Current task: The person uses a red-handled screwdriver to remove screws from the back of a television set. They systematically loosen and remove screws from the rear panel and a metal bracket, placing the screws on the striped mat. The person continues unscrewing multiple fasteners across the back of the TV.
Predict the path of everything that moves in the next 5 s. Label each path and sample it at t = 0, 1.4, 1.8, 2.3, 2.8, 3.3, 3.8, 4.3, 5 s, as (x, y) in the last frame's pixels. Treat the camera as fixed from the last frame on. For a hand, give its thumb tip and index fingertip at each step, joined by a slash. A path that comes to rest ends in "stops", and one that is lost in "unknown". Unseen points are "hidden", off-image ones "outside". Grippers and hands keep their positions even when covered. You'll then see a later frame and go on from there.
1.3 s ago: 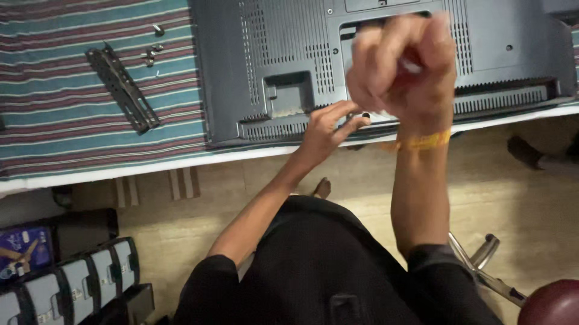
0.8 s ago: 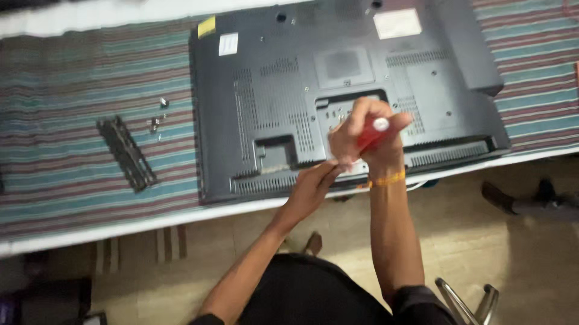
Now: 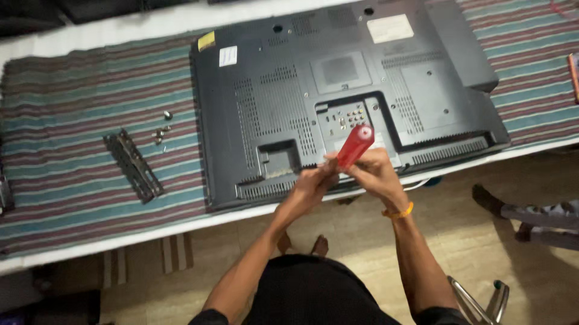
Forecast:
red-handled screwdriver: (347, 157) (366, 150) (417, 151) (337, 164) (269, 169) (250, 162) (239, 173) (206, 173) (203, 181)
small silver screw: hidden hidden (314, 182) (262, 181) (208, 180) (153, 179) stops
left hand: (337, 178)/(341, 167) (338, 180)/(330, 168) (299, 183)/(309, 180) (201, 171)/(200, 168) (192, 168)/(188, 163) (237, 195)/(242, 179) (238, 192)/(246, 177) (228, 192)/(234, 186) (226, 189)/(232, 183)
right hand: (341, 164)/(332, 158) (345, 164)/(341, 145) (377, 156)/(383, 137) (313, 160)/(317, 157) (246, 171)/(248, 175) (227, 175)/(234, 170) (217, 142)/(191, 162) (149, 148)/(157, 152) (144, 151)/(158, 167)

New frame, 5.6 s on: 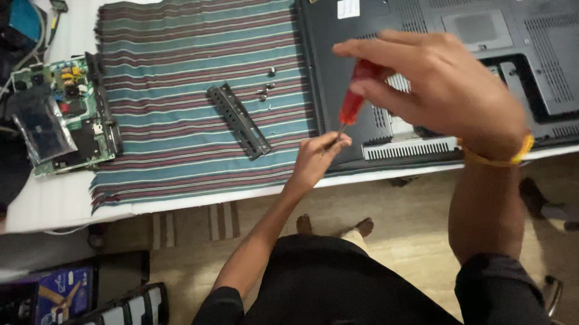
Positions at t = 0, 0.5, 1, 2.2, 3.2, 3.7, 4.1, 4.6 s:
red-handled screwdriver: (350, 114) (356, 105) (371, 106) (371, 114) (372, 108) (369, 108) (369, 107) (365, 118)
left hand: (346, 145)/(348, 138) (347, 142)/(353, 134) (350, 149)/(352, 141) (341, 150)/(347, 138) (344, 153)/(338, 151) (341, 156)/(344, 145) (342, 158)/(345, 149) (347, 153)/(351, 144)
right hand: (359, 90)/(354, 62) (409, 64)/(372, 92) (396, 59)/(353, 95) (357, 125)/(347, 121) (348, 128)/(347, 121) (343, 119)/(350, 117) (346, 118)/(351, 117) (342, 130)/(349, 125)

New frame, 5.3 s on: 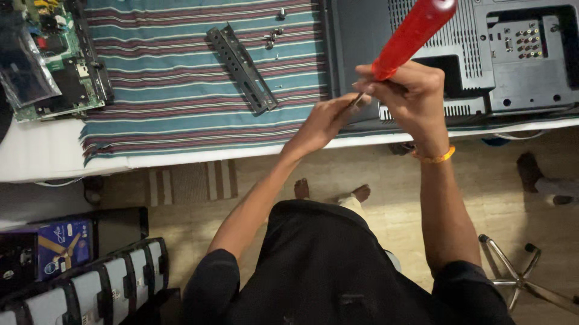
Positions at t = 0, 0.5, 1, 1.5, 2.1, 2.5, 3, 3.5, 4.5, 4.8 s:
red-handled screwdriver: (384, 70) (386, 61) (417, 49) outside outside outside outside outside stops
left hand: (361, 110)/(364, 101) (361, 109)/(358, 96) (343, 129)/(340, 104) (287, 80)/(285, 79) (304, 30)/(297, 29) (353, 11)/outside outside/(349, 3) (350, 11)/(350, 15) (351, 9)/(347, 21) (351, 11)/(347, 21)
right hand: (362, 82)/(359, 70) (370, 82)/(365, 68) (385, 69)/(395, 28) outside outside outside outside outside outside outside

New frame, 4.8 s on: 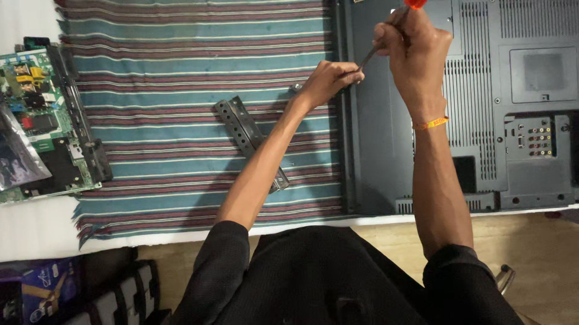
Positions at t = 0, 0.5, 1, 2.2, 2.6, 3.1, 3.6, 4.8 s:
red-handled screwdriver: (405, 13) (410, 10) (407, 17) (400, 12) (410, 9) (415, 18) (408, 14) (422, 1)
left hand: (365, 77)/(358, 81) (365, 71)/(371, 63) (381, 67)/(386, 61) (378, 60)/(387, 52) (382, 58)/(386, 59) (384, 63)/(382, 60) (379, 58)/(381, 52) (377, 60)/(384, 44)
right hand: (387, 23)/(389, 28) (440, 1)/outside outside outside outside outside outside outside

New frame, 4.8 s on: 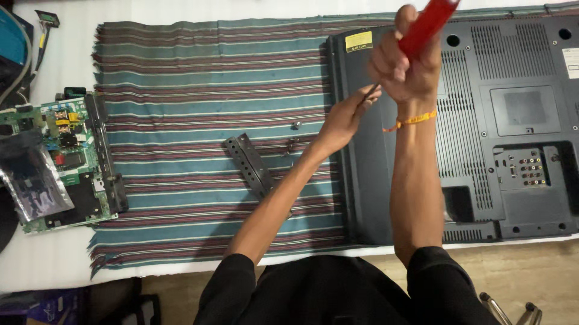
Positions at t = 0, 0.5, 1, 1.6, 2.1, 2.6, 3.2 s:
red-handled screwdriver: (404, 52) (392, 58) (382, 55) (388, 63) (385, 60) (383, 61) (384, 65)
left hand: (370, 100)/(376, 85) (365, 101)/(368, 96) (365, 94)/(367, 86) (365, 103)/(375, 93) (366, 95)/(358, 105) (369, 101)/(367, 93) (364, 116)/(347, 100)
right hand: (446, 23)/(402, 34) (422, 40)/(384, 37) (393, 53)/(374, 46) (372, 81)/(370, 74) (367, 78)/(371, 69) (367, 79)/(369, 68) (366, 78)/(369, 56)

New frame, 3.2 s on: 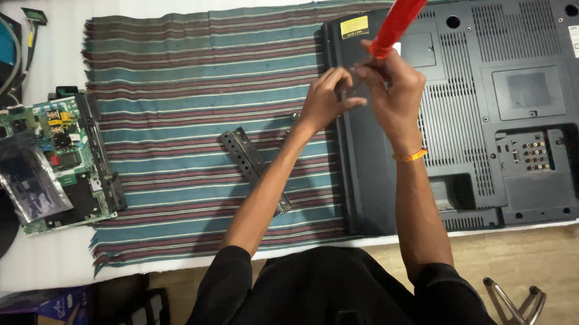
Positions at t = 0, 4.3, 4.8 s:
red-handled screwdriver: (380, 51) outside outside
left hand: (362, 105)/(345, 89) outside outside
right hand: (362, 65)/(365, 41) outside unknown

